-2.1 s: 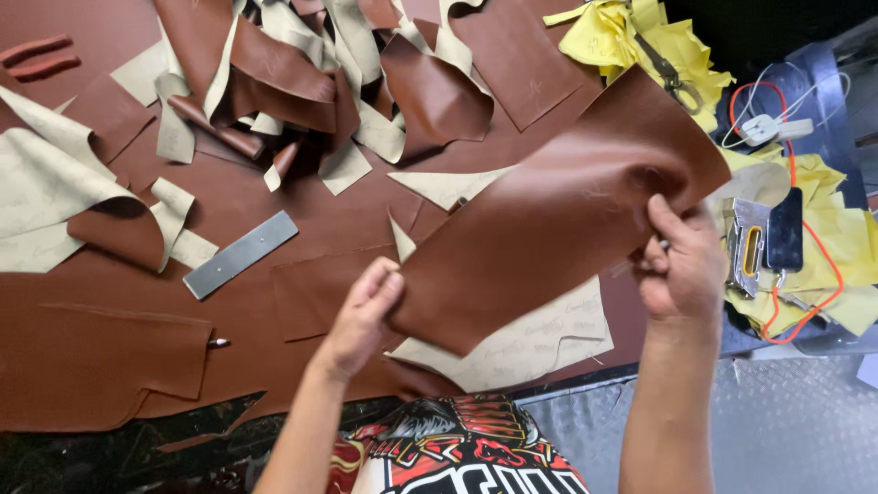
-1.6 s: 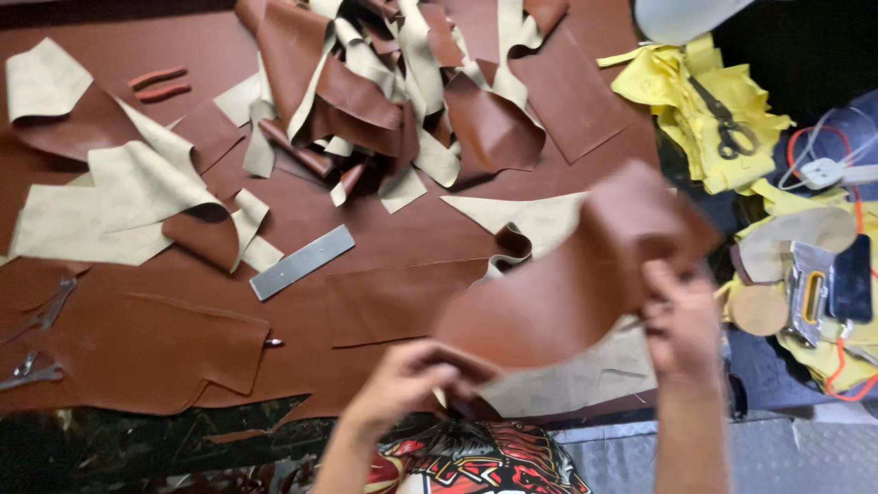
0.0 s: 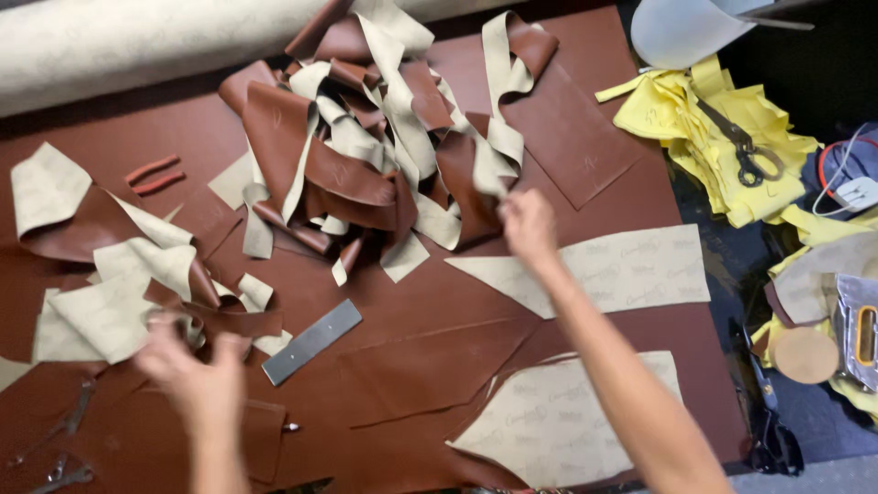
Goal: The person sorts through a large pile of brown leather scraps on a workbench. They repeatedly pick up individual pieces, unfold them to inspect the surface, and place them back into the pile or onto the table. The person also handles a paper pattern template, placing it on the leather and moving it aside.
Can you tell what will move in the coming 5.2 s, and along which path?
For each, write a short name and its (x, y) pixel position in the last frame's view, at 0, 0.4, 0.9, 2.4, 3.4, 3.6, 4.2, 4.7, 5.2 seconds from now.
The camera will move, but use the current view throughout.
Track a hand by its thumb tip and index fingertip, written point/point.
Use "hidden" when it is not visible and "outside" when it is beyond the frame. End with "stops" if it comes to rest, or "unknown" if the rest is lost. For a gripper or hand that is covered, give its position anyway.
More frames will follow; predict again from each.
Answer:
brown leather panel with curved pointed end: (469, 185) (263, 413) outside (394, 393) (446, 377) (534, 341) stops
long brown leather strip with cream backing: hidden hidden (346, 270) (346, 270) (352, 267) (367, 287) (249, 460) (331, 430) (380, 368)
left hand: (240, 345)/(176, 320) (356, 318)/(306, 289) (111, 356)/(97, 350) (297, 390)/(274, 363) (399, 287)/(397, 278) (419, 319)/(419, 309) (256, 446)/(273, 411) (233, 441)/(251, 379) (251, 370)/(245, 337)
right hand: (497, 210)/(500, 203) outside (392, 434)/(379, 418) (504, 364)/(506, 363) (515, 350)/(516, 342) (505, 352)/(499, 319) (429, 354)/(409, 322) (457, 393)/(456, 386) (522, 327)/(515, 325)

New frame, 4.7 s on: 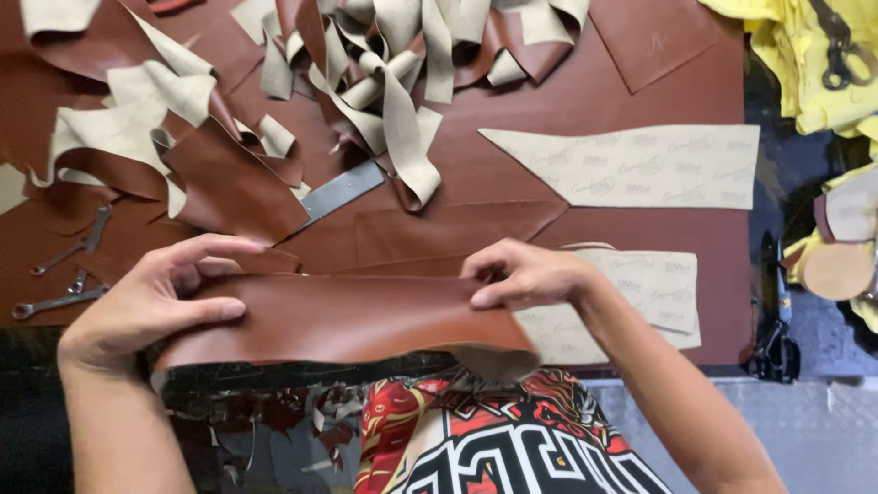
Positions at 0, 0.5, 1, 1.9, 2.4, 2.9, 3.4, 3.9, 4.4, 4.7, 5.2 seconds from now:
long brown leather strip with cream backing: (350, 318) (399, 268) (416, 233) (441, 270) (283, 314) (119, 272) (191, 249) stops
long brown leather strip with square end: hidden hidden hidden hidden hidden hidden (194, 176) (147, 171) (365, 301) (388, 271) (427, 288)
left hand: (238, 311)/(260, 254) (256, 247)/(251, 212) (269, 229)/(264, 200) (438, 269)/(437, 246) (268, 300)/(279, 268) (227, 276)/(232, 249) (139, 208)/(82, 181) (120, 210)/(113, 209) (329, 260)/(344, 249) (248, 227)/(274, 190) (256, 277)/(255, 277)
right hand: (473, 308)/(471, 300) (547, 255)/(538, 253) (573, 220)/(569, 226) (463, 275)/(448, 264) (491, 290)/(482, 278) (460, 302)/(455, 294) (453, 291)/(450, 286) (396, 294)/(391, 287) (417, 362)/(396, 329) (545, 350)/(538, 330) (602, 275)/(597, 275)

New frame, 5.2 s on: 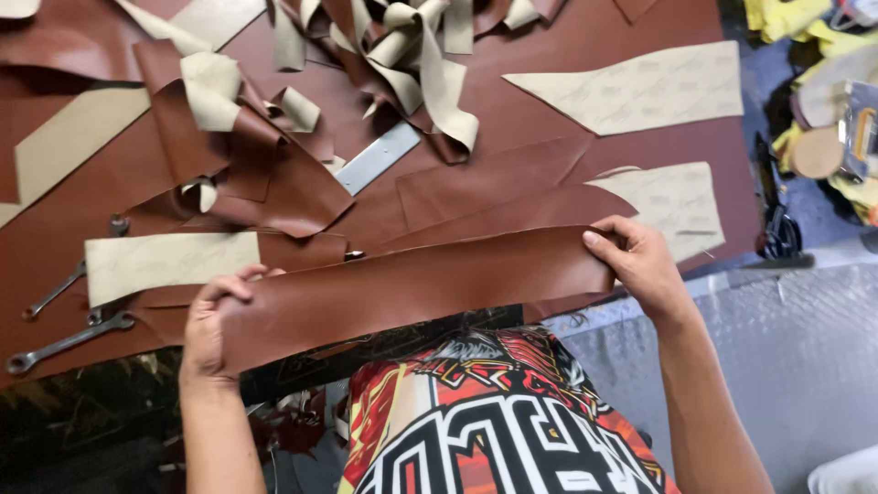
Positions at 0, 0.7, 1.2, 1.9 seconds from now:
long brown leather strip with cream backing: (173, 263) (173, 263) (165, 263) outside
left hand: (245, 302)/(244, 302) (279, 311)/(260, 293) (255, 273)/(243, 266) outside
right hand: (588, 241)/(584, 243) (562, 256)/(567, 256) (559, 258)/(559, 252) (537, 257)/(527, 245)

